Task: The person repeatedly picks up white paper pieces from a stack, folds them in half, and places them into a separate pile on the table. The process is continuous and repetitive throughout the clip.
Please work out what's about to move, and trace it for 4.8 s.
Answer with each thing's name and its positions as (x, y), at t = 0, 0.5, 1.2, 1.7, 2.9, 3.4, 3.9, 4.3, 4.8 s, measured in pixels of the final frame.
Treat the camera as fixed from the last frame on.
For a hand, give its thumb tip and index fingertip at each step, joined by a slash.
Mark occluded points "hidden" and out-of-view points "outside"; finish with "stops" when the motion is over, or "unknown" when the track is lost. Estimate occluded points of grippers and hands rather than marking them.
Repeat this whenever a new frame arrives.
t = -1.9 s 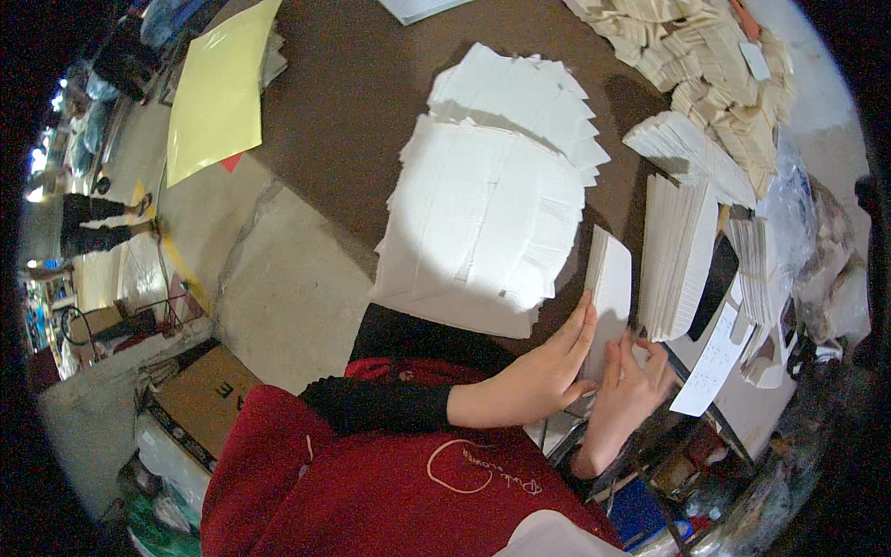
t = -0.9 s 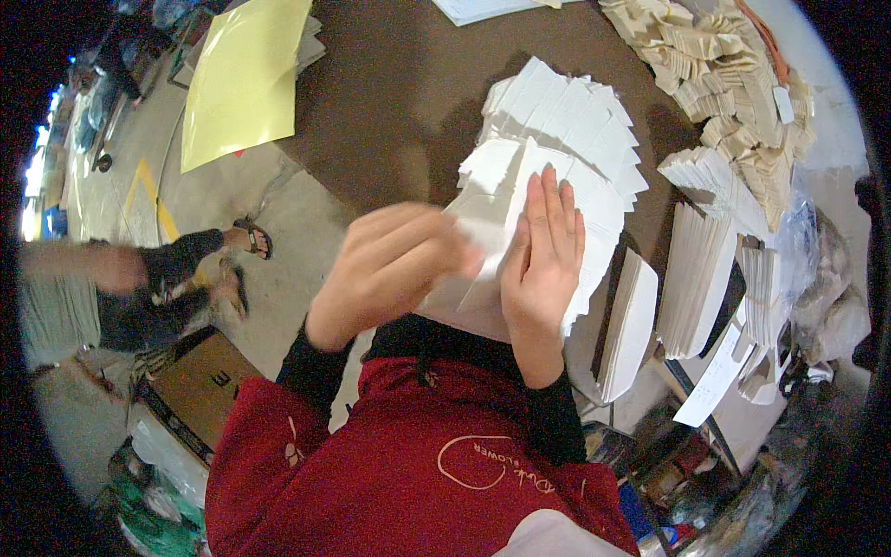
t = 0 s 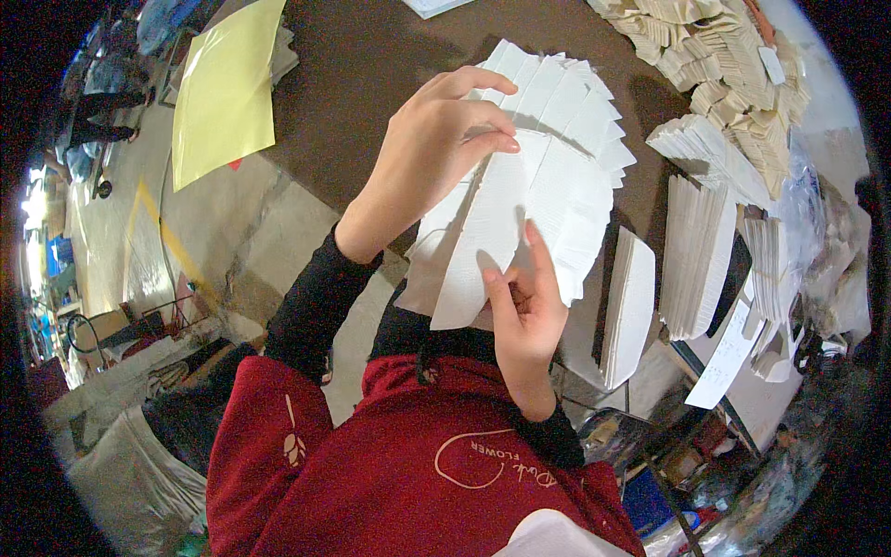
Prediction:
white curved paper pieces: (480, 237) (480, 227) (483, 222) (485, 219) (457, 373) (530, 232) stops
left hand: (504, 147)/(500, 133) (497, 134)/(498, 115) (498, 140)/(495, 128) (496, 143)/(494, 125) (346, 392)/(379, 374) (545, 169)/(553, 133) (536, 157)/(533, 135) (538, 155)/(542, 139) (531, 165)/(539, 152)
right hand: (486, 271)/(520, 222) (485, 253)/(509, 210) (525, 253)/(549, 198) (525, 245)/(545, 195) (518, 250)/(543, 201) (519, 289)/(560, 242) (520, 276)/(550, 229) (535, 280)/(572, 233) (542, 284)/(569, 227)

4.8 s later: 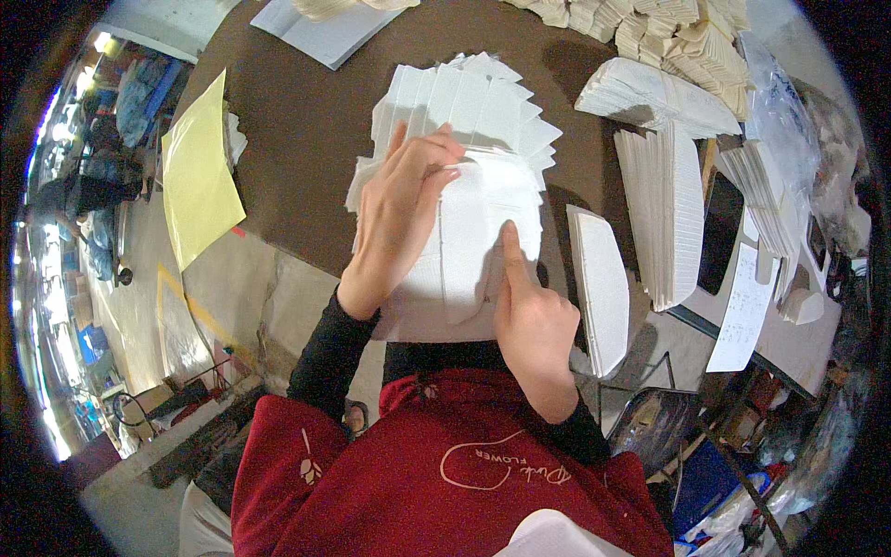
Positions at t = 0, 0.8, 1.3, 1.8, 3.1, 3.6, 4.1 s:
white curved paper pieces: (465, 240) (374, 388) (596, 297) (600, 289) stops
white curved paper pieces: hidden (433, 344) (433, 344) (433, 344) (474, 322) (463, 326) (418, 469)
left hand: (451, 174)/(451, 161) (302, 399)/(286, 400) (557, 229)/(558, 215) (578, 219)/(575, 206) (477, 341)/(499, 299) (478, 325)/(498, 298) (450, 305)/(470, 294)
right hand: (508, 284)/(516, 221) (503, 287)/(500, 237) (608, 347)/(628, 320) (617, 335)/(628, 315) (523, 342)/(536, 317) (521, 348)/(529, 340) (508, 490)/(495, 486)

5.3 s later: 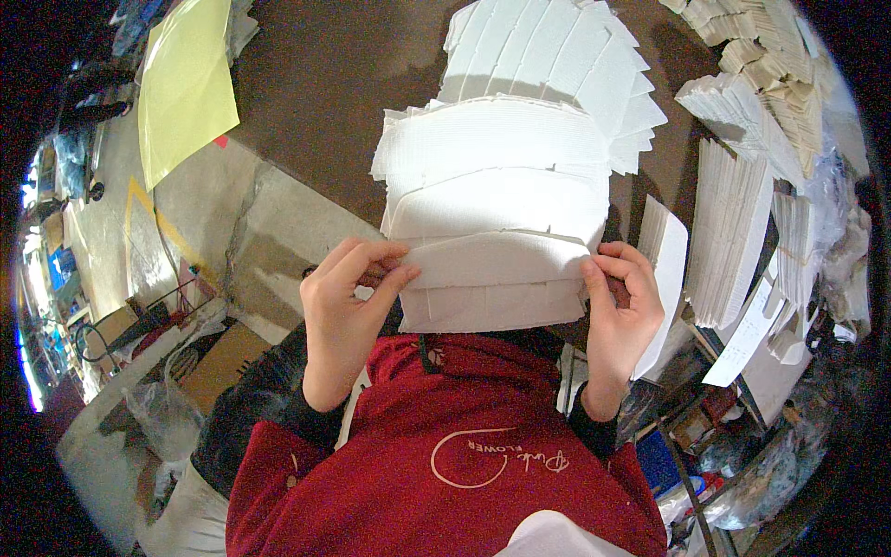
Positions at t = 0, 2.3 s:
white curved paper pieces: (496, 260) (499, 212)
left hand: (407, 268)/(398, 254) (420, 221)/(403, 200)
right hand: (585, 265)/(595, 259) (588, 215)/(596, 193)

